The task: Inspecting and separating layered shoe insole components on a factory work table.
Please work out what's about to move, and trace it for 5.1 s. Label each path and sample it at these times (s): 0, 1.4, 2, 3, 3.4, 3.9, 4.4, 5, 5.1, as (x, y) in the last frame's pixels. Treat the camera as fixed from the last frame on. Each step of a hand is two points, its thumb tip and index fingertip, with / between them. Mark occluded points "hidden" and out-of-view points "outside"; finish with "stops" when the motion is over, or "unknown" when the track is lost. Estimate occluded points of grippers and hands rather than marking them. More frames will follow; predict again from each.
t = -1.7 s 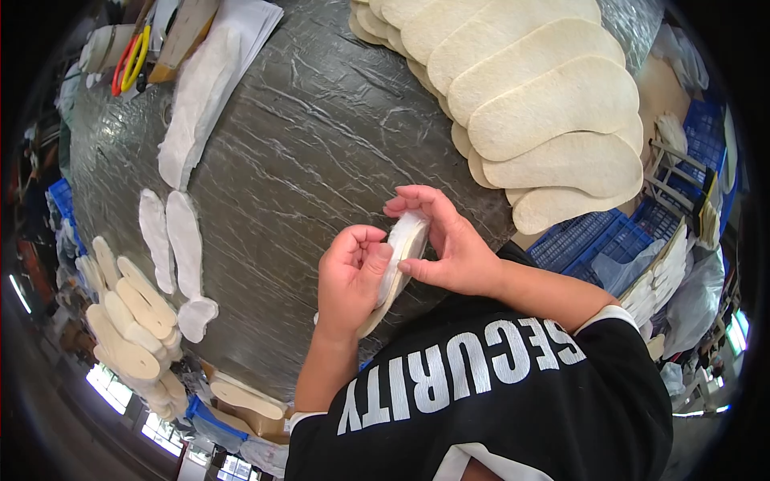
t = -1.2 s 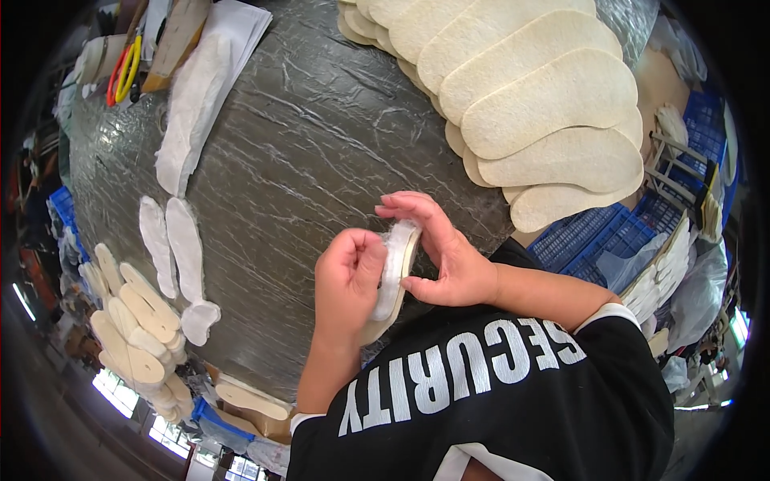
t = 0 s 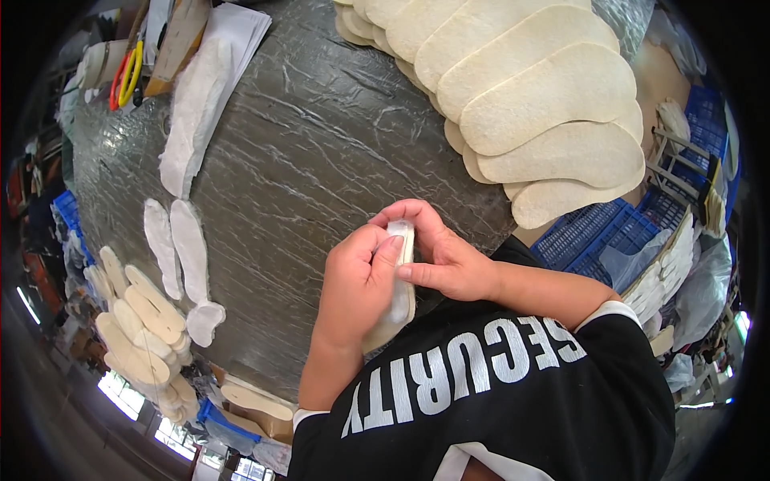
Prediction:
white fleece insole with cream backing: (401, 284) (398, 273) (396, 275) (394, 275) (394, 265) (392, 262) (398, 260) (385, 256) (388, 255)
left hand: (395, 242)/(393, 253) (394, 246)/(395, 260) (374, 252)/(383, 262) (385, 269)/(386, 275) (390, 301)/(381, 294) (387, 287)/(389, 290) (398, 284)/(384, 267) (405, 278)/(419, 268) (414, 279)/(422, 271)
right hand: (399, 274)/(381, 216) (400, 248)/(380, 204) (396, 243)/(384, 202) (395, 292)/(386, 214) (400, 300)/(394, 202) (402, 300)/(393, 196) (422, 263)/(443, 167) (430, 253)/(432, 244) (427, 249)/(427, 240)

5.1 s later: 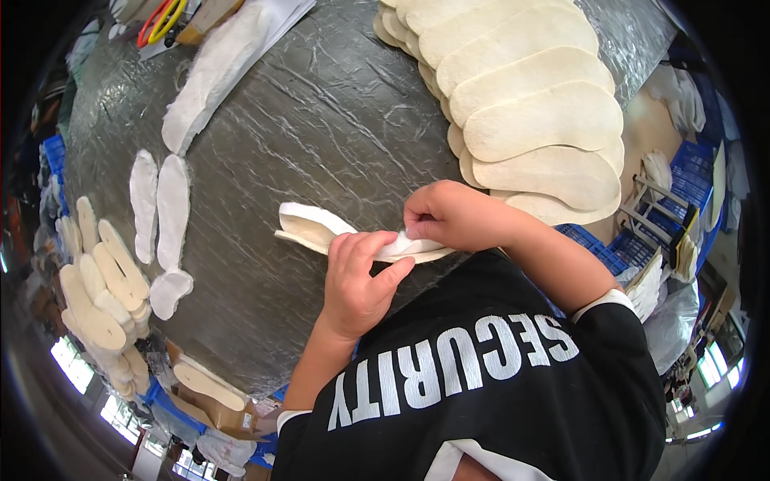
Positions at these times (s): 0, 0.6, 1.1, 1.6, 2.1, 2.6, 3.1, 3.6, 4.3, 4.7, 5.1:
white fleece insole with cream backing: (375, 242) (378, 233) (380, 240) (382, 254) (378, 256) (375, 248) (383, 254) (388, 253) (382, 242) stops
left hand: (396, 268)/(408, 260) (405, 249)/(397, 247) (390, 260)/(375, 239) (383, 269)/(365, 250) (368, 278)/(360, 268) (355, 272)/(351, 269) (372, 258)/(368, 250) (369, 258)/(373, 255) (319, 263)/(306, 255) (341, 281)/(328, 273) (344, 281)/(332, 265)
right hand: (413, 241)/(413, 235) (405, 228)/(413, 228) (424, 242)/(406, 217) (409, 253)/(406, 241) (419, 251)/(413, 241) (419, 252)/(424, 242) (422, 256)/(421, 249) (408, 251)/(404, 240) (403, 230)/(411, 224) (410, 223)/(415, 216) (399, 248)/(384, 235)

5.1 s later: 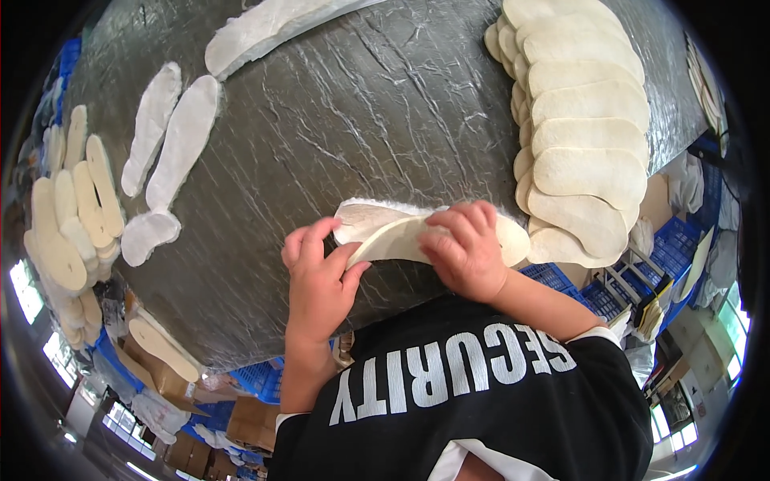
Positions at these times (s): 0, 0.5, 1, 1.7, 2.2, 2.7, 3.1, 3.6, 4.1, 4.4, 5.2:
white fleece insole with cream backing: (419, 234) (427, 235) (426, 233) (382, 311) (429, 374) (425, 362) (417, 354) (407, 369) (394, 354) (397, 358) (419, 380)
left hand: (362, 268)/(355, 249) (359, 246)/(352, 242) (353, 230)/(345, 237) (320, 318)/(280, 297) (358, 387)/(333, 394) (360, 370)/(347, 384) (365, 375)/(359, 394) (354, 371)/(343, 378) (369, 368)/(356, 366) (389, 380)/(370, 377) (409, 387)/(393, 383)
right hand: (431, 248)/(426, 231) (430, 262)/(424, 254) (415, 252)/(413, 237) (397, 357)/(307, 242) (421, 373)/(316, 316) (381, 344)/(328, 306) (386, 285)/(344, 275) (412, 415)/(337, 343) (406, 391)/(347, 331) (406, 373)/(352, 333) (431, 389)/(379, 374)

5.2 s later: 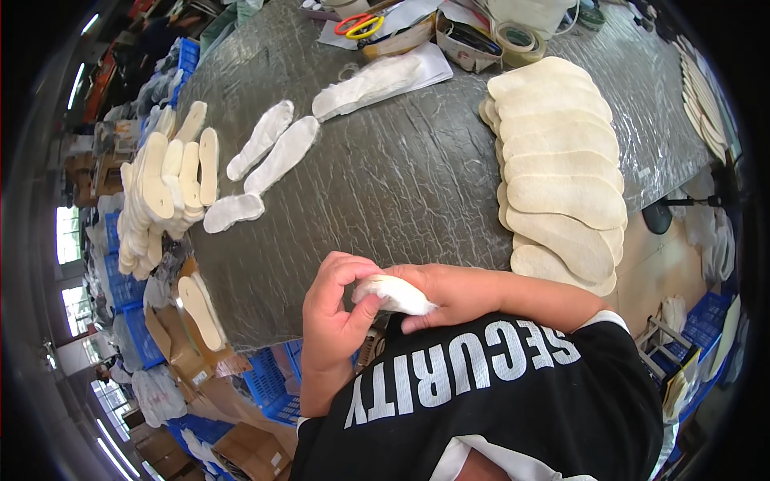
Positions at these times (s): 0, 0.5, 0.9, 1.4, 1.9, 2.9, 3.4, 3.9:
white fleece insole with cream backing: (395, 295) (409, 294) (411, 275) (413, 254) (404, 267) stops
left hand: (386, 294)/(373, 271) (402, 308)/(382, 295) (401, 292)/(384, 287) (401, 280)/(404, 272) (374, 266)/(370, 267) (393, 279)/(385, 276) (386, 272)/(380, 274) (401, 282)/(384, 271)
right hand: (407, 324)/(369, 285) (411, 305)/(379, 284) (409, 289)/(381, 258) (405, 263)/(384, 238) (405, 284)/(379, 252) (416, 261)/(410, 254) (420, 261)/(415, 250) (443, 253)/(437, 251)

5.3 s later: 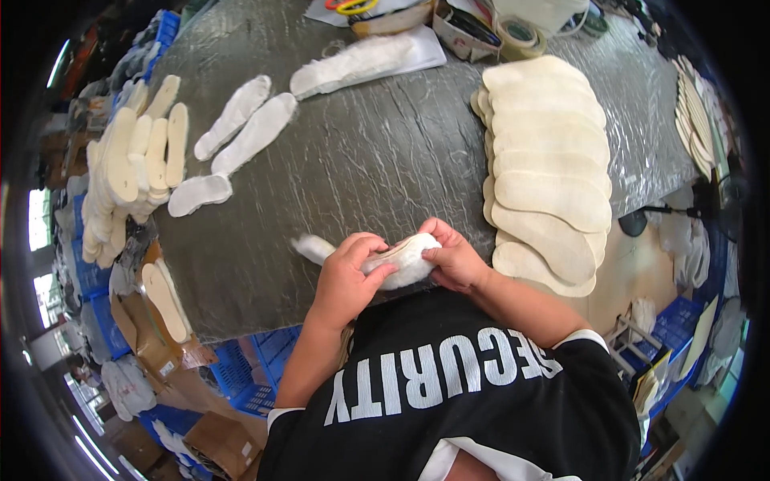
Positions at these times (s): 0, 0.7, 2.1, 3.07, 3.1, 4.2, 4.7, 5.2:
white fleece insole with cream backing: (387, 262) (377, 256) (374, 257) (378, 244) stops
left hand: (392, 270)/(380, 250) (403, 257)/(407, 243) (397, 253)/(394, 244) (384, 239)/(383, 234) (384, 239)/(383, 233) (389, 239)/(386, 237) (390, 224)/(387, 223) (397, 263)/(400, 234)
right hand: (417, 255)/(417, 239) (423, 256)/(419, 243) (427, 239)/(423, 239) (430, 227)/(429, 230) (430, 227)/(429, 230) (427, 232)/(426, 235) (426, 225)/(425, 229) (417, 257)/(407, 228)

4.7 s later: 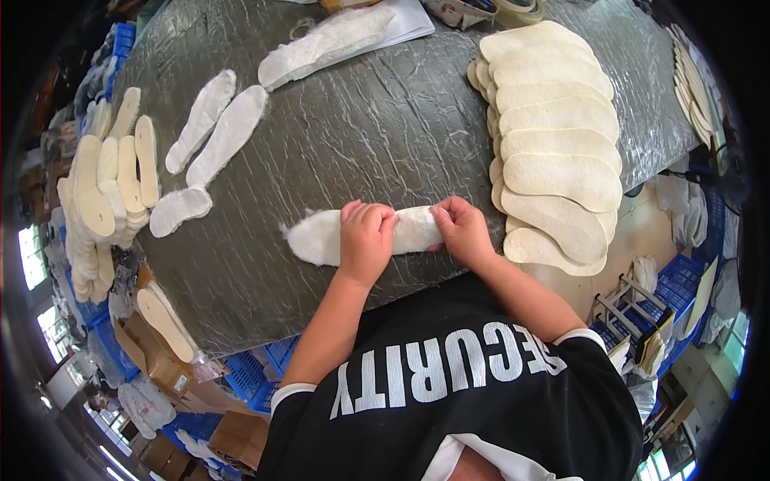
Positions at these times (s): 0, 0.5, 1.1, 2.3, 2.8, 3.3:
white fleece insole with cream backing: (373, 233) (377, 231) (369, 225) (162, 317) stops
white fleece insole: (179, 209) (179, 209) (179, 209) (176, 211) (266, 235) (297, 271)
white fleece insole: (229, 133) (229, 133) (229, 133) (229, 133) (264, 150) (283, 140)
left hand: (390, 217)/(387, 216) (401, 255)/(401, 225) (406, 246)/(406, 210) (211, 200)/(213, 203) (307, 268)/(311, 267) (307, 310)/(306, 304)
right hand: (429, 212)/(428, 216) (422, 247)/(408, 218) (424, 248)/(416, 203) (456, 223)/(447, 212) (430, 224)/(421, 218) (314, 196)/(310, 182)

